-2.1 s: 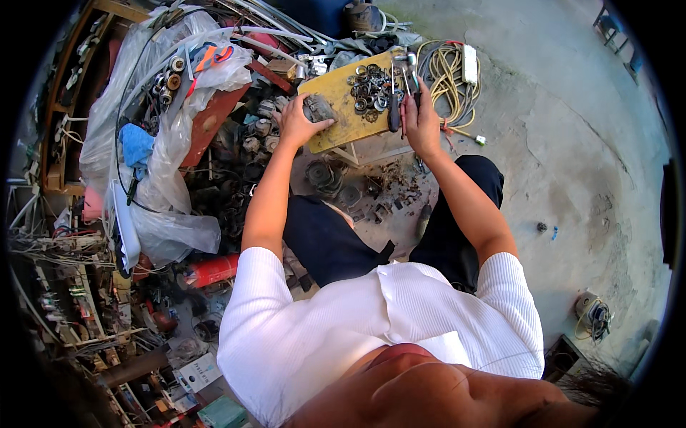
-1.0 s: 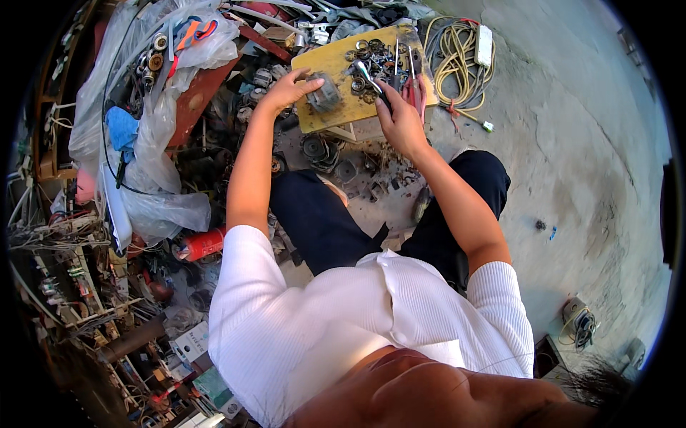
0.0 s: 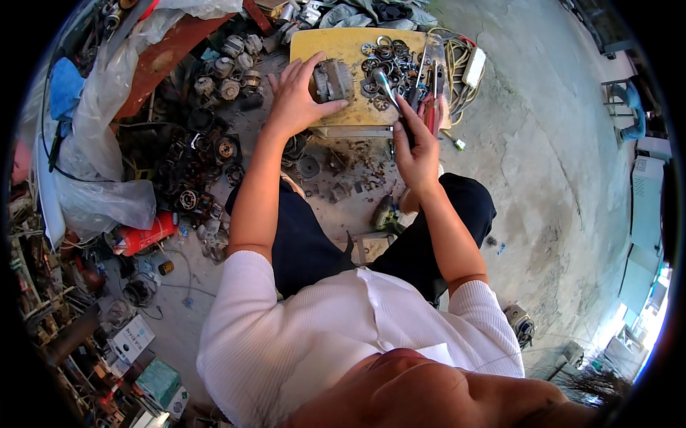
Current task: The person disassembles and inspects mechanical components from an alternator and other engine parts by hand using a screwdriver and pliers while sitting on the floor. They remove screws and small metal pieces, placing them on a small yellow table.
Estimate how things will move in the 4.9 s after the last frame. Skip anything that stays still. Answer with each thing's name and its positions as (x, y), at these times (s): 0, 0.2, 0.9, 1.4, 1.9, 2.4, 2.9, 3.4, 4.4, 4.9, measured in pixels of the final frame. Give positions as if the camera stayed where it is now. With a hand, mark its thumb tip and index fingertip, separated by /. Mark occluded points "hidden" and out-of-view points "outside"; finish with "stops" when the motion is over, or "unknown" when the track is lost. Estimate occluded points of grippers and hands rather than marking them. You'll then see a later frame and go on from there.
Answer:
ratchet wrench with black handle: (394, 102) (398, 99) (394, 106) (380, 109) (383, 100) (389, 97) (384, 83) (374, 92) hidden hidden
left hand: (344, 105)/(323, 56) (344, 106)/(323, 57) (345, 104)/(323, 57) (344, 105)/(324, 57) (347, 103)/(326, 57) (350, 102)/(330, 51) (351, 103)/(331, 53) (355, 100)/(329, 52) (335, 79)/(324, 44) (350, 49)/(343, 42)
right hand: (396, 127)/(396, 102) (399, 126)/(395, 99) (397, 124)/(399, 104) (384, 131)/(382, 109) (381, 95)/(370, 97) (370, 95)/(374, 103) (368, 91)/(372, 98) (390, 117)/(388, 115) (378, 107)/(379, 105) (370, 102)/(373, 101)

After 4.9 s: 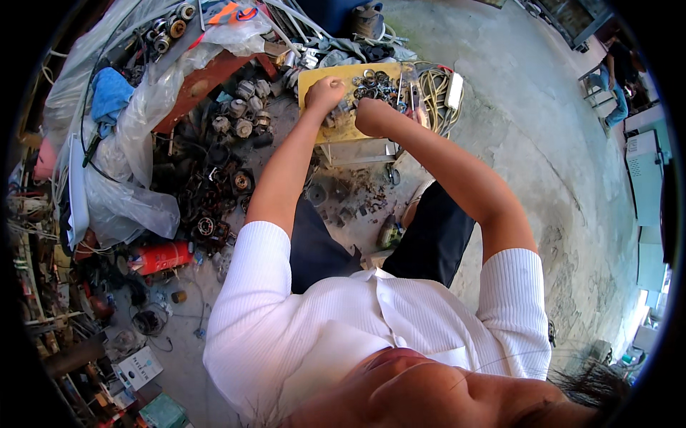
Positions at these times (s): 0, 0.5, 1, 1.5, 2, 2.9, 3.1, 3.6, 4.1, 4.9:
grey metal alternator part: (337, 111) (332, 112) (330, 112) (328, 109) (324, 112) (325, 113) (326, 113) (326, 112) (324, 114) (317, 103)
ratchet wrench with black handle: hidden (355, 105) (357, 113) (357, 113) (351, 120) (354, 121) (352, 121) (350, 118) (349, 129) (413, 89)
left hand: (343, 83)/(337, 79) (337, 84)/(335, 81) (333, 82)/(334, 83) (332, 80)/(333, 79) (333, 84)/(335, 83) (335, 85)/(335, 83) (335, 82)/(335, 80) (334, 83)/(334, 81) (336, 85)/(334, 78) (324, 124)/(309, 80)
right hand: (361, 120)/(364, 120) (360, 126)/(358, 123) (359, 129)/(360, 121) (357, 131)/(358, 112) (353, 138)/(357, 109) (349, 142)/(357, 117) (348, 145)/(361, 116) (341, 110)/(342, 118) (346, 144)/(351, 127) (403, 99)/(398, 96)

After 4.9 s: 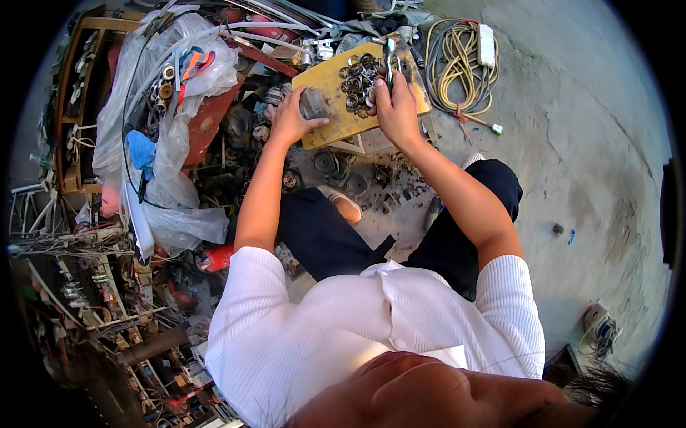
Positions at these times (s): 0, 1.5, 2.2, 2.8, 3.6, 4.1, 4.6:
grey metal alternator part: (314, 105) (321, 104) (313, 87) (313, 83) (330, 104) (340, 105) (341, 99)
ratchet wrench with black handle: (389, 66) (359, 113) (339, 85) (341, 76) (343, 86) (345, 76) (340, 57)
left hand: (326, 124)/(301, 86) (320, 100)/(313, 90) (311, 73)/(315, 77) (329, 100)/(305, 70) (335, 107)/(330, 93) (354, 122)/(323, 86) (348, 117)/(327, 83)
right hand: (378, 82)/(377, 79) (359, 121)/(358, 106) (336, 75)/(336, 84) (339, 63)/(338, 80) (331, 89)/(340, 94) (333, 81)/(338, 85) (341, 76)/(341, 77)

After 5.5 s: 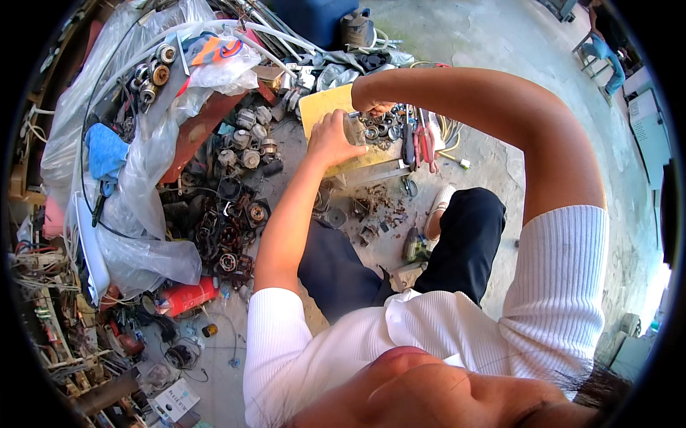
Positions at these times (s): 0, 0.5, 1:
grey metal alternator part: (354, 131) (341, 122) (344, 124)
right hand: (368, 110)/(369, 115) (358, 133)/(359, 113) (359, 138)/(357, 114)

